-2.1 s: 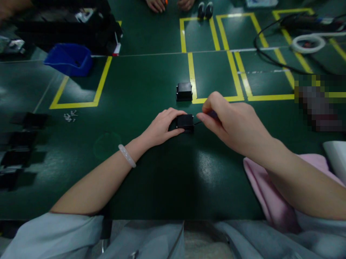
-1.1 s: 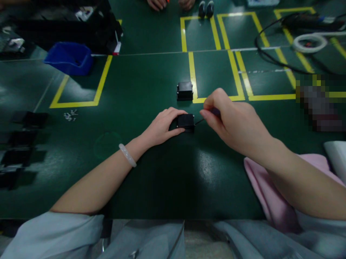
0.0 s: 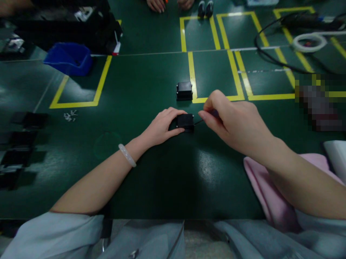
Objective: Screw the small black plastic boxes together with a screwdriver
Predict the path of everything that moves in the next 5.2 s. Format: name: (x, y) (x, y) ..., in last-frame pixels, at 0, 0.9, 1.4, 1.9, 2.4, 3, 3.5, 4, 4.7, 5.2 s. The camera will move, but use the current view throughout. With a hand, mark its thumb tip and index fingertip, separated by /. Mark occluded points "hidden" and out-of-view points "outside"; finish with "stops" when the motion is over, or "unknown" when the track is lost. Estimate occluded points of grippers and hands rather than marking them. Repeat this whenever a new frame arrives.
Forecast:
right hand: (201, 113)/(203, 110) (203, 112)/(201, 109) (205, 111)/(202, 107) (206, 112)/(202, 106) (206, 111)/(202, 106) (203, 112)/(203, 108) (207, 112)/(202, 105) stops

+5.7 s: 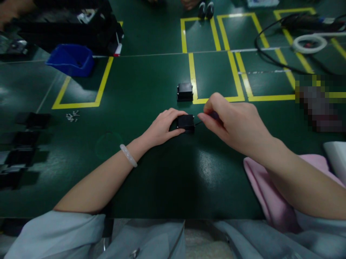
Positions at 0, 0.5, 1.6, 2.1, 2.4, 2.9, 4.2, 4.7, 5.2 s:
right hand: (203, 114)/(205, 113) (200, 114)/(203, 113) (203, 113)/(202, 110) (205, 112)/(202, 107) (200, 115)/(204, 113) (205, 116)/(202, 113) (207, 114)/(201, 107) (206, 114)/(203, 109) (207, 116)/(204, 110)

